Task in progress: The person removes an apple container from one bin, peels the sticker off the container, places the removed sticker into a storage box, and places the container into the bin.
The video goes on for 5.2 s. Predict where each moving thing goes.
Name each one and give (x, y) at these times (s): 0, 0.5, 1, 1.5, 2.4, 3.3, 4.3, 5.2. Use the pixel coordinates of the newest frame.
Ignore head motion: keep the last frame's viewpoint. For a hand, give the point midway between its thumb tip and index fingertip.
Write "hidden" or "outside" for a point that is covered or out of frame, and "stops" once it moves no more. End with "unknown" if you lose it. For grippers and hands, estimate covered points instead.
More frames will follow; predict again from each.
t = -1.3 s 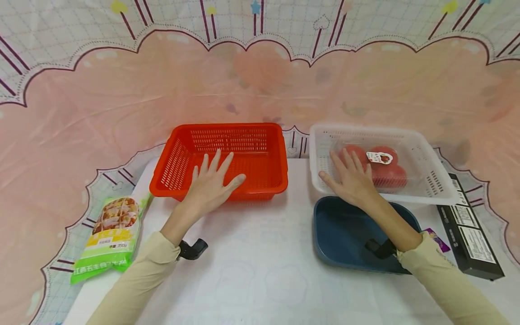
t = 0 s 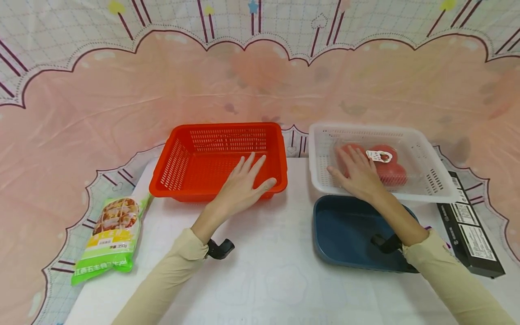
right hand: (327, 158) (337, 156) (353, 150) (367, 144) (394, 145) (398, 156) (396, 156) (396, 138)

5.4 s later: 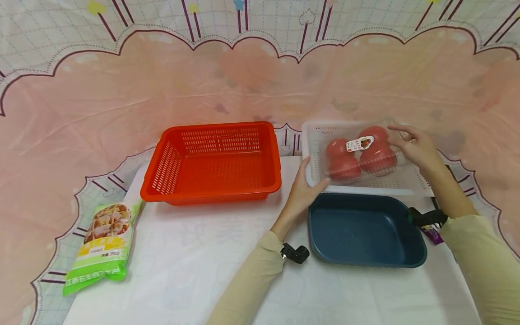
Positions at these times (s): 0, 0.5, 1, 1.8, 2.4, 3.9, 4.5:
clear plastic container of red fruit: (361, 153) (358, 153) (357, 156) (362, 151) (363, 152) (361, 148) (354, 145)
left hand: (313, 167) (313, 166) (313, 166) (313, 167) (313, 166) (324, 134) (318, 131)
right hand: (381, 130) (380, 129) (384, 136) (396, 142) (397, 142) (393, 136) (389, 135)

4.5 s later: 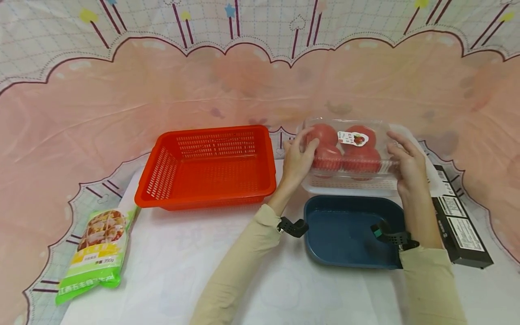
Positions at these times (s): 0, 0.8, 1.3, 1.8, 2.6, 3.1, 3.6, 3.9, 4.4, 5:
clear plastic container of red fruit: (347, 147) (335, 145) (329, 149) (324, 156) (294, 177) (270, 200) (249, 231) (241, 244) (229, 253) (230, 253)
white fruit label sticker: (353, 138) (341, 136) (337, 140) (332, 146) (301, 166) (277, 189) (257, 219) (249, 233) (236, 243) (234, 243)
left hand: (311, 134) (297, 131) (293, 135) (289, 143) (257, 168) (233, 195) (215, 226) (208, 243) (200, 252) (192, 236)
right hand: (380, 137) (368, 136) (364, 141) (358, 148) (327, 169) (303, 195) (282, 223) (271, 236) (256, 244) (244, 242)

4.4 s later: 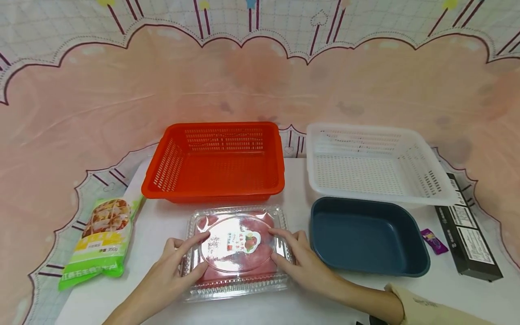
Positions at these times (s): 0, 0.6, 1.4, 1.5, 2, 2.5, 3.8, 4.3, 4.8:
left hand: (206, 248) (199, 232) (202, 218) stops
right hand: (264, 243) (252, 240) (221, 238) stops

